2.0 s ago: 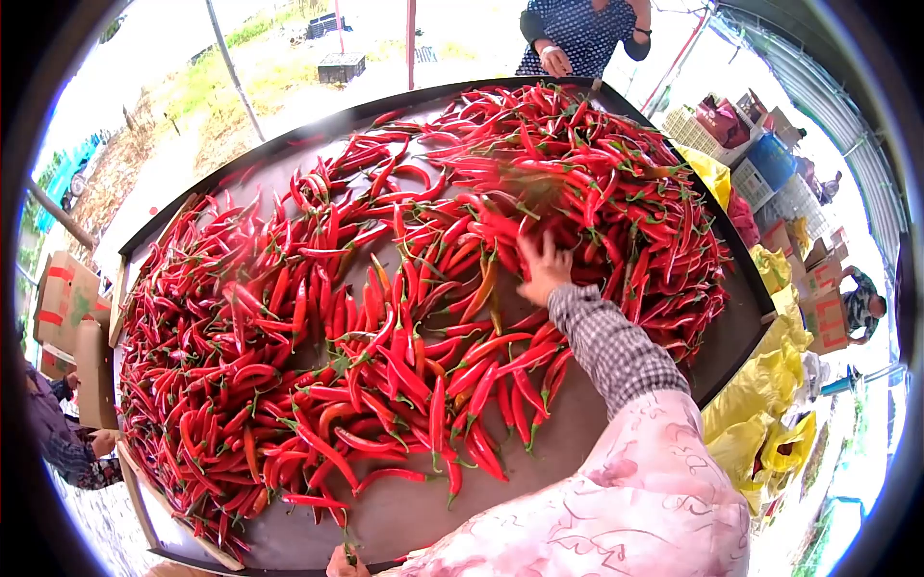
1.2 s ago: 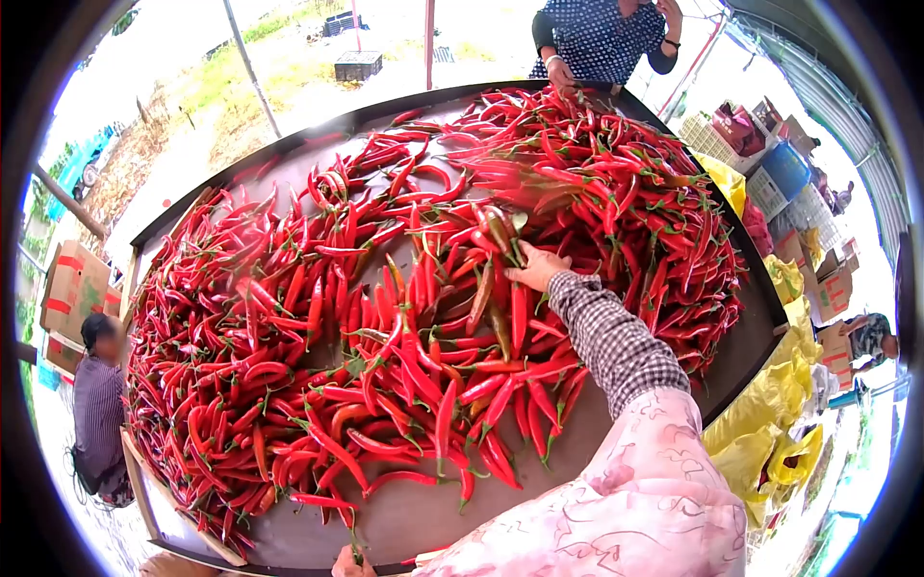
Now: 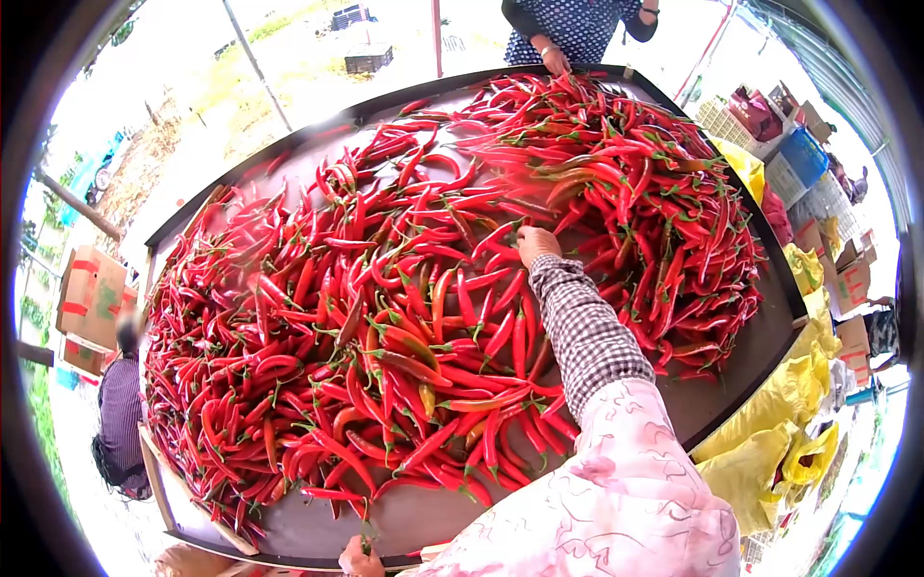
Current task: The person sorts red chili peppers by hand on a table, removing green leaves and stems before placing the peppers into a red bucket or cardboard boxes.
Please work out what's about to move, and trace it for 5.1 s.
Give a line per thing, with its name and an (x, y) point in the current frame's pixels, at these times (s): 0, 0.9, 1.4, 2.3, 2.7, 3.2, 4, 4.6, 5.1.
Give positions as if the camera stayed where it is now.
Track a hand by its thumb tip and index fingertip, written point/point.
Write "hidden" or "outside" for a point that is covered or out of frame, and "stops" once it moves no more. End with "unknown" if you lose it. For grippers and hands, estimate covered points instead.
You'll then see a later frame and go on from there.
bunch of green leaves and stems: (367, 542) (366, 540) (370, 542) (369, 542) (356, 516) (385, 518) (364, 529) (346, 535) (337, 549)
red chili pepper: hidden hidden hidden hidden hidden (408, 465) (407, 465) (439, 435) (367, 494)
left hand: (369, 541)/(364, 541) (370, 543)/(364, 541) (374, 541)/(369, 544) (372, 544)/(368, 543) (366, 516)/(378, 516) (396, 500)/(405, 506) (381, 527)/(392, 531) (360, 530)/(361, 539) (345, 552)/(358, 555)
right hand: (519, 237)/(523, 233) (393, 295)/(395, 287) (400, 245)/(398, 241) (398, 211)/(394, 216) (383, 428)/(382, 424) (403, 536)/(392, 531) (377, 508)/(383, 508) (408, 465)/(398, 474) (339, 537)/(344, 535)

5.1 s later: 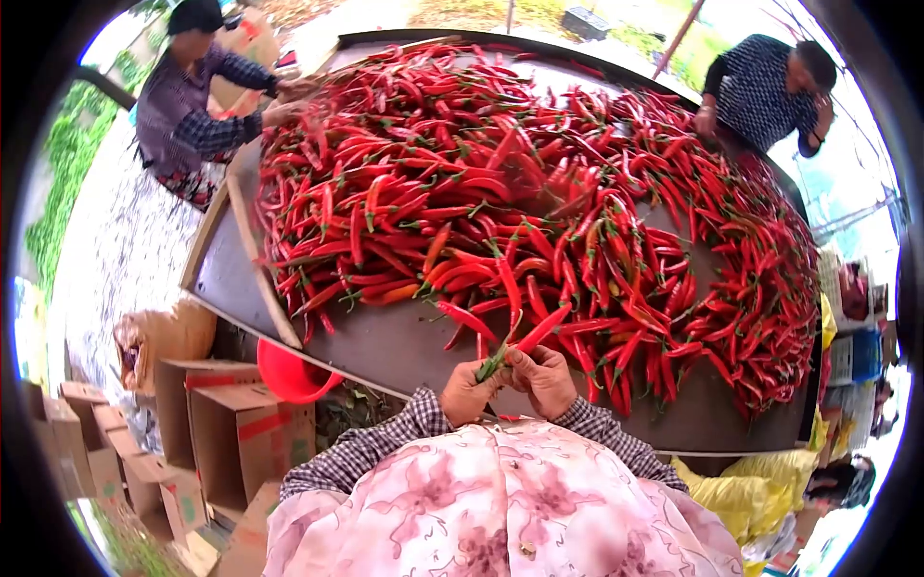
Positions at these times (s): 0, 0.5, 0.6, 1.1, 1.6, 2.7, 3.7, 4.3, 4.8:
bunch of green leaves and stems: (491, 366) (267, 409) (269, 394) (384, 377) (328, 420) hidden hidden hidden hidden
red chili pepper: (541, 330) (252, 379) (262, 380) hidden hidden hidden hidden hidden hidden
heap of red chili peppers: (599, 274) (599, 274) (599, 274) (599, 274) (599, 274) (599, 274) (619, 282) (640, 276) (614, 278)
left hand: (503, 371)/(508, 382) (269, 393)/(284, 394) (269, 386)/(277, 389) (394, 376)/(405, 380) (336, 414)/(347, 423) (451, 315)/(449, 298) (462, 371)/(465, 332) unknown
right hand: (518, 350)/(511, 354) (485, 359)/(484, 365) (481, 358)/(479, 364) (442, 375)/(440, 364) (422, 403)/(412, 382) (572, 398)/(576, 392) (643, 297)/(670, 301) (720, 322)/(730, 322) (684, 321)/(702, 318)

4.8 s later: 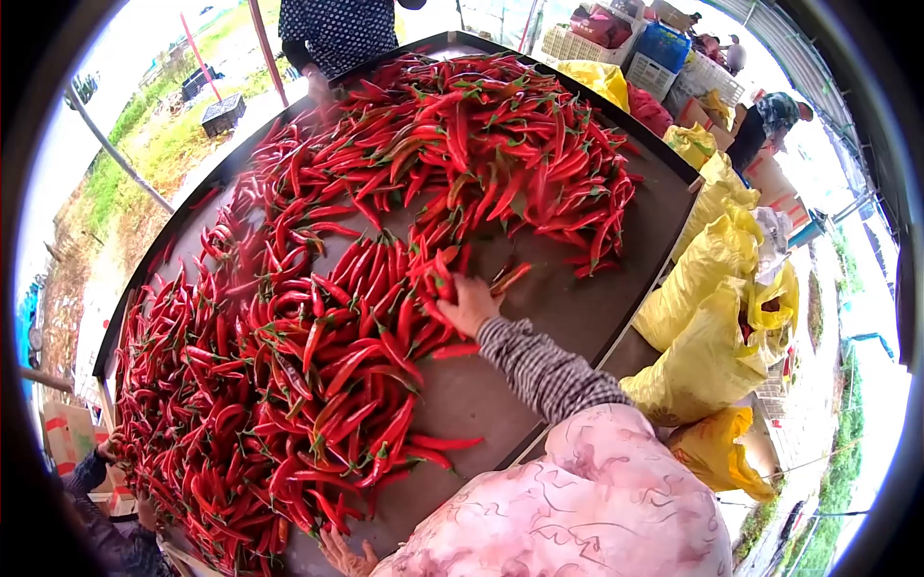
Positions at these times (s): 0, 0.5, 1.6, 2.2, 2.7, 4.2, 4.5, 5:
small sprig of green leaves: hidden hidden hidden hidden (527, 265) (367, 506) (358, 523) (375, 514)
heap of red chili peppers: (361, 346) (364, 355) (364, 355) (380, 354) (384, 357) (384, 357) (384, 357) (391, 354)
right hand: (438, 308)/(455, 276) (509, 205)/(516, 194) (579, 199)/(584, 193) (452, 358)/(451, 346) (535, 250)/(534, 248) (399, 467)/(381, 443) (481, 263)/(505, 231) (458, 293)/(448, 307)

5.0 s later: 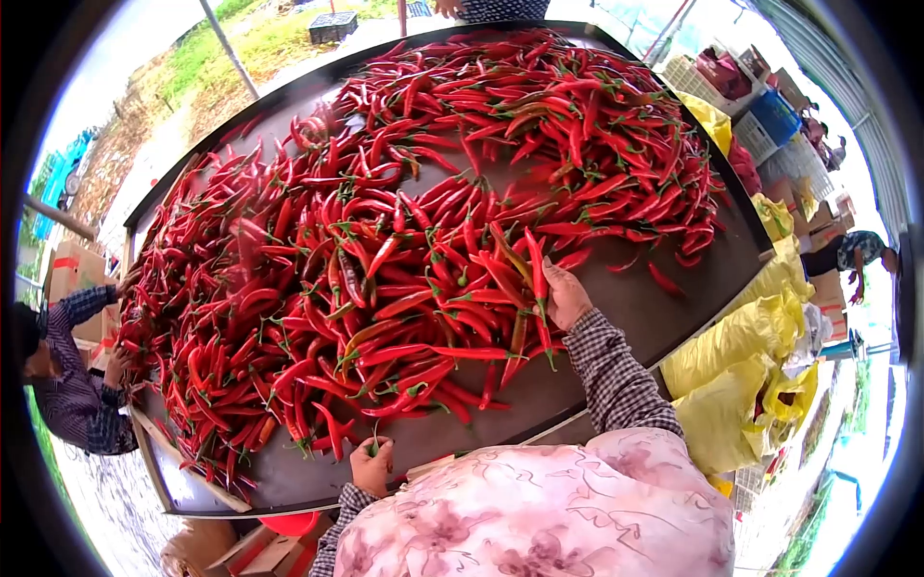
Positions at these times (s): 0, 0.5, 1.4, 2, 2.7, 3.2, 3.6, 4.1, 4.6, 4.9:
small sprig of green leaves: (374, 444) (357, 472) (322, 480) stops
heap of red chili peppers: (448, 296) (422, 300) (405, 307) (299, 290) (228, 336) (304, 330) (312, 329) (381, 354) stops
left hand: (389, 442)/(389, 442) (361, 468)/(359, 463) (327, 477)/(322, 475) (327, 479)/(323, 474) (327, 478)/(322, 474) (327, 477)/(323, 474) (327, 479)/(324, 474) (329, 478)/(325, 466) stops
right hand: (547, 258)/(530, 268) (451, 332)/(446, 291) (425, 287)/(440, 240) (275, 306)/(290, 254) (202, 311)/(186, 279) (386, 217)/(412, 185) (313, 309)/(318, 280) (444, 242)/(459, 214) (551, 208)/(581, 180) (525, 252)/(533, 229)

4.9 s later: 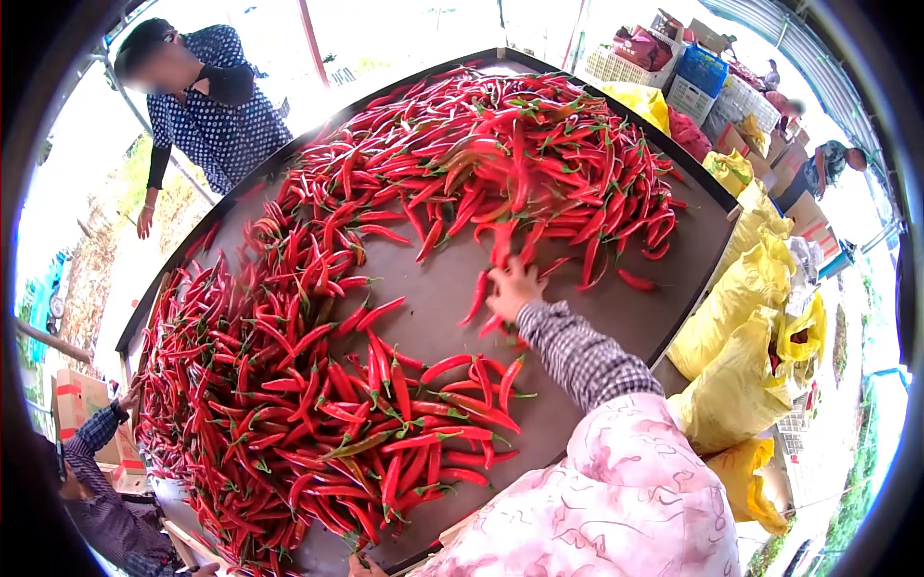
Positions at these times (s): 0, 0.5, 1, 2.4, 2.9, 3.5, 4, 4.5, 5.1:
heap of red chili peppers: (390, 433) (402, 414) (396, 422) (367, 450) (379, 448) (316, 461) (298, 460) (264, 464) (192, 488)
left hand: (368, 553)/(363, 546) (367, 557)/(361, 553) (364, 556)/(360, 553) outside outside (394, 532)/(370, 496) (378, 532)/(351, 487) (324, 509)/(298, 482) (295, 497)/(272, 475)
right hand: (492, 302)/(493, 277) (450, 386)/(440, 348) (513, 360)/(514, 344) (457, 419)/(448, 406) (457, 415)/(454, 412) (382, 404)/(379, 410) (341, 402)/(339, 415) (289, 418)/(285, 432) (180, 460)/(185, 443)

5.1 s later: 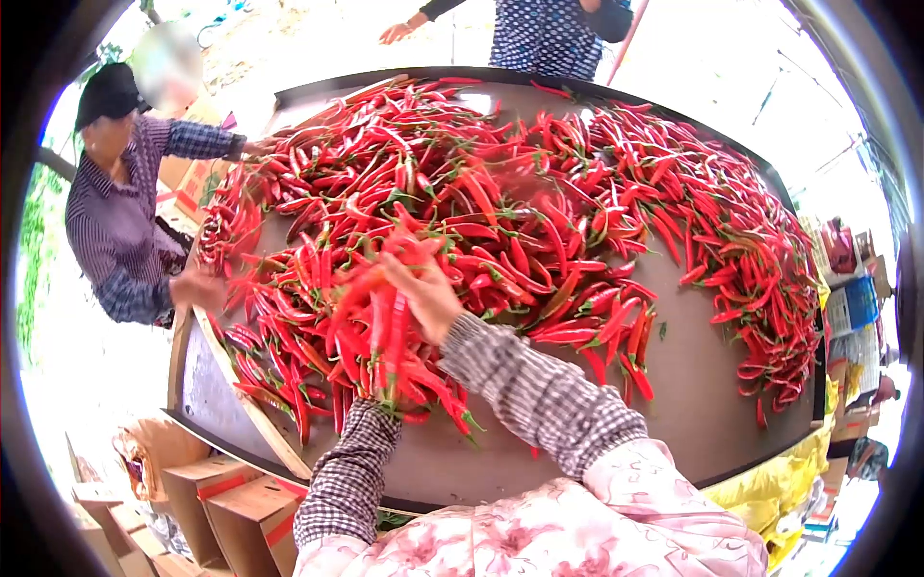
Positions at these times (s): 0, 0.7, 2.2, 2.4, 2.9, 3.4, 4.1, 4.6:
heap of red chili peppers: (383, 310) (442, 290) (541, 262) (541, 262) (541, 262) (485, 285) (340, 312) (314, 335)
left hand: (424, 381)/(424, 345) (409, 371)/(411, 331) (392, 225)/(382, 208) (405, 219)/(405, 209) (346, 235)/(351, 221) (448, 357)/(439, 323) (320, 430)/(318, 421) (292, 406)/(278, 396)
right hand: (388, 263)/(390, 245) (631, 334)/(662, 315) unknown

